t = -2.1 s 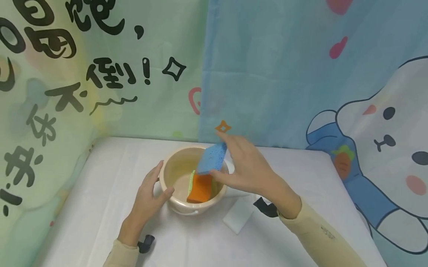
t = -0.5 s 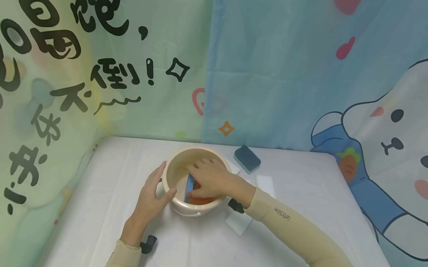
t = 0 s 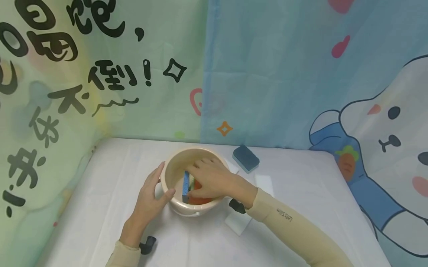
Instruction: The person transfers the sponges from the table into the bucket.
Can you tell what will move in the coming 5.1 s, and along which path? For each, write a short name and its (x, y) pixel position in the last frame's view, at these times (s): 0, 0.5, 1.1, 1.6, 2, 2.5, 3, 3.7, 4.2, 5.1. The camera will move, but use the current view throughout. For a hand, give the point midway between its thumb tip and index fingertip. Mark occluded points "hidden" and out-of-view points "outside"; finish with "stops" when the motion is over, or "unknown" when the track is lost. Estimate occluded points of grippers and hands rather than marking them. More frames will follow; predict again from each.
white sponge: (264, 185) (264, 185) (264, 185) (264, 185) (264, 185) (263, 189) (268, 189) (272, 188) (269, 179) (228, 155)
right hand: (203, 179) (219, 170) (248, 167) (273, 176) (278, 187) (277, 189) (284, 188) (291, 183) (285, 174) (248, 152)

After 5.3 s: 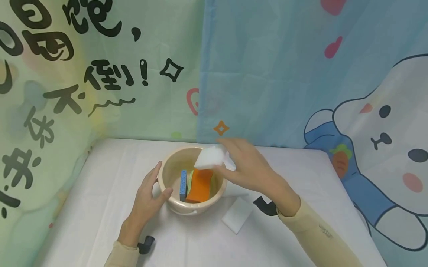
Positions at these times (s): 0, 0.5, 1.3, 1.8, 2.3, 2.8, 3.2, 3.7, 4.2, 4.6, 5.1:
white sponge: (210, 157) (183, 166) (175, 178) stops
right hand: (229, 153) (200, 161) (186, 171) (200, 165) (231, 169) (255, 178) (258, 193) (256, 201) stops

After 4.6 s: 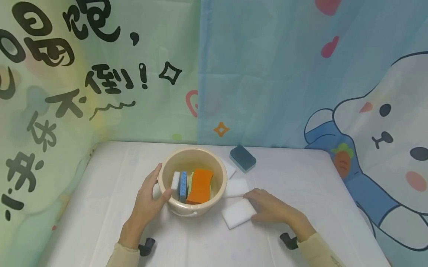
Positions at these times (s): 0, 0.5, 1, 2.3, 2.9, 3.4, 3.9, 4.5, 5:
white sponge: (239, 214) (237, 214) (237, 202) (246, 165) (218, 158) (196, 158) (188, 160) (192, 163) (192, 163)
right hand: (259, 202) (257, 201) (259, 192) (270, 161) (241, 154) (221, 150) (212, 150) (218, 146) (240, 148)

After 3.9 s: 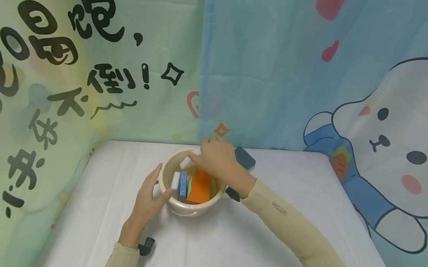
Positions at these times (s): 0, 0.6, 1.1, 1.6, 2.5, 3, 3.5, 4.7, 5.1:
white sponge: (236, 189) (236, 189) (236, 189) (236, 189) (236, 189) (237, 190) (239, 189) (246, 166) (227, 167)
right hand: (212, 150) (219, 147) (240, 150) (251, 156) (251, 184) (253, 185) (255, 185) (264, 167) (248, 168)

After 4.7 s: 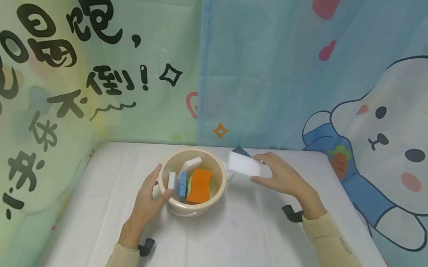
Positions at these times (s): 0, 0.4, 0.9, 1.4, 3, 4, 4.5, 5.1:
white sponge: (244, 165) (225, 167) (208, 170) (202, 176) stops
white sponge: (228, 173) (228, 173) (228, 173) (228, 173) (228, 173) (227, 165) (230, 156) (233, 151)
right hand: (263, 167) (247, 168) (230, 170) (221, 170) (237, 164) (238, 164) (247, 157) (249, 153)

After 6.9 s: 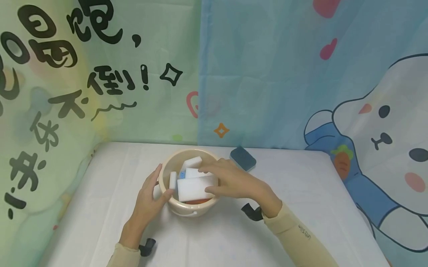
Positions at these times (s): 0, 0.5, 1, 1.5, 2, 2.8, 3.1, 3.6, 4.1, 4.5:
dark teal scouring sponge: (243, 159) (243, 159) (243, 159) (243, 159) (243, 159) (240, 156) (240, 156) (240, 155) (241, 152) (238, 148)
right hand: (218, 178) (222, 172) (232, 166) (245, 158) (252, 153) (257, 154) (257, 158) (257, 157) (257, 153) (255, 149)

